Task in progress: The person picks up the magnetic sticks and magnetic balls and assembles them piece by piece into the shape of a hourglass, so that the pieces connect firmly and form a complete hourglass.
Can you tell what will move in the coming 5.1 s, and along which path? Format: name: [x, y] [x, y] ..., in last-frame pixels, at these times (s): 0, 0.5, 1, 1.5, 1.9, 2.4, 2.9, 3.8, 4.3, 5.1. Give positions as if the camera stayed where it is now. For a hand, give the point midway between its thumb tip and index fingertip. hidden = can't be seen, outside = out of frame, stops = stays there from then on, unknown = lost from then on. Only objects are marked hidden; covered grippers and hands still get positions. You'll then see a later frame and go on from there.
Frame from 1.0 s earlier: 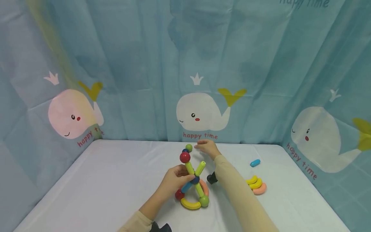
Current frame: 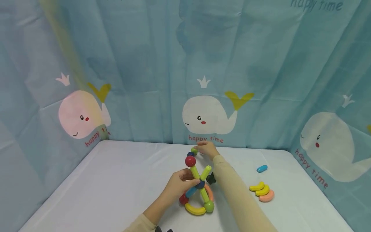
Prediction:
green magnetic ball: [194, 151] [193, 152] [195, 156] [206, 155] [212, 158] [211, 162] stops
dark blue magnetic ball: [191, 154] [189, 155] [185, 164] [180, 169] stops
right hand: [192, 146] [188, 151] [191, 155] [203, 154] [210, 157] [210, 161] [210, 162] [216, 160] [252, 171] [272, 194]

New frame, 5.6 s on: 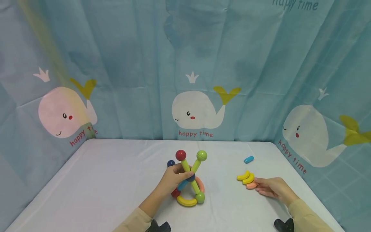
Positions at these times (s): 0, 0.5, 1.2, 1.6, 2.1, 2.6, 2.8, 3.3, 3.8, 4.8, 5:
salmon curved magnetic stick: [253, 186] [253, 186] [243, 165] [220, 150] [206, 144] [203, 145] [202, 145] [201, 144] [200, 144] [199, 146] [198, 146]
right hand: [254, 184] [254, 183] [238, 164] [213, 149] [199, 143] [197, 144] [198, 144] [198, 144] [198, 144] [195, 145] [193, 147]

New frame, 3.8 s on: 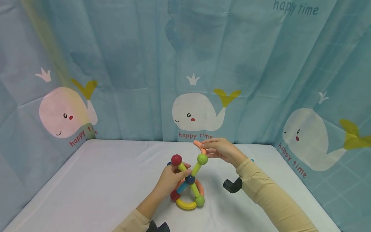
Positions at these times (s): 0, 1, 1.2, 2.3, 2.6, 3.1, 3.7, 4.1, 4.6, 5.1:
green magnetic ball: [202, 159] [205, 160] [205, 160] [207, 162] stops
salmon curved magnetic stick: [201, 146] [198, 147] [197, 148] [197, 151] stops
right hand: [198, 146] [195, 147] [193, 149] [193, 152] [193, 153] [193, 153] [194, 154] stops

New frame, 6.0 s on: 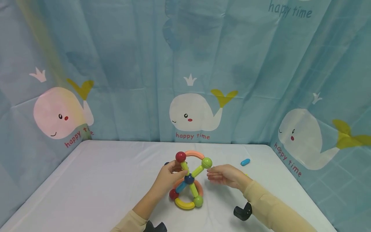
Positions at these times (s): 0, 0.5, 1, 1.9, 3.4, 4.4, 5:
green magnetic ball: [207, 163] [207, 163] [207, 163] [199, 157] [191, 152] stops
salmon curved magnetic stick: [195, 153] [195, 153] [195, 153] [186, 153] [177, 154] stops
left hand: [184, 169] [183, 170] [184, 170] [180, 176] stops
right hand: [205, 173] [200, 197] [197, 199] [195, 194] [195, 185] [236, 155] [249, 159]

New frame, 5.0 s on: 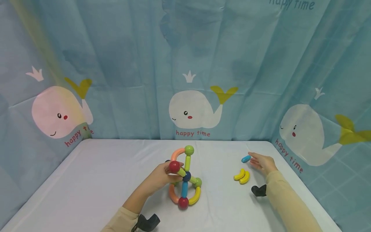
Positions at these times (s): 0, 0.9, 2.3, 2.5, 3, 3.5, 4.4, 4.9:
green magnetic ball: [189, 150] [189, 150] [189, 150] [189, 150] [189, 150] [189, 150] [188, 150] [181, 151]
salmon curved magnetic stick: [176, 152] [177, 153] [176, 153] [177, 153] [177, 153] [177, 153] [175, 153] [170, 157]
short blue magnetic stick: [246, 159] [245, 161] [204, 165] [199, 167] [194, 169] [193, 170] [192, 170] [190, 170]
right hand: [250, 156] [248, 159] [200, 167] [196, 169] [190, 172] [188, 173] [194, 183] [188, 179]

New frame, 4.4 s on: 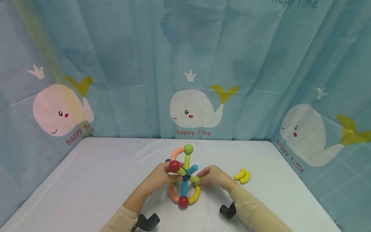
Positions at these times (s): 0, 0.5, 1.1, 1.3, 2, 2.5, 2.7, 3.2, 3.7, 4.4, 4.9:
green magnetic ball: [188, 150] [181, 150] stops
dark blue magnetic ball: [168, 161] [168, 161] [168, 161] [168, 161] [168, 161] [168, 164] [168, 163] [177, 161] [193, 157] [203, 156] [204, 157]
salmon curved magnetic stick: [176, 152] [170, 156] stops
left hand: [181, 172] [177, 172] [172, 174] [163, 170] [164, 181] [165, 184] [165, 184] [165, 184] [165, 185] [170, 169] [175, 168]
right hand: [194, 182] [189, 178] [181, 158] [178, 160] [169, 161] [164, 162] [165, 164] [175, 163] [190, 159] [199, 158] [200, 159]

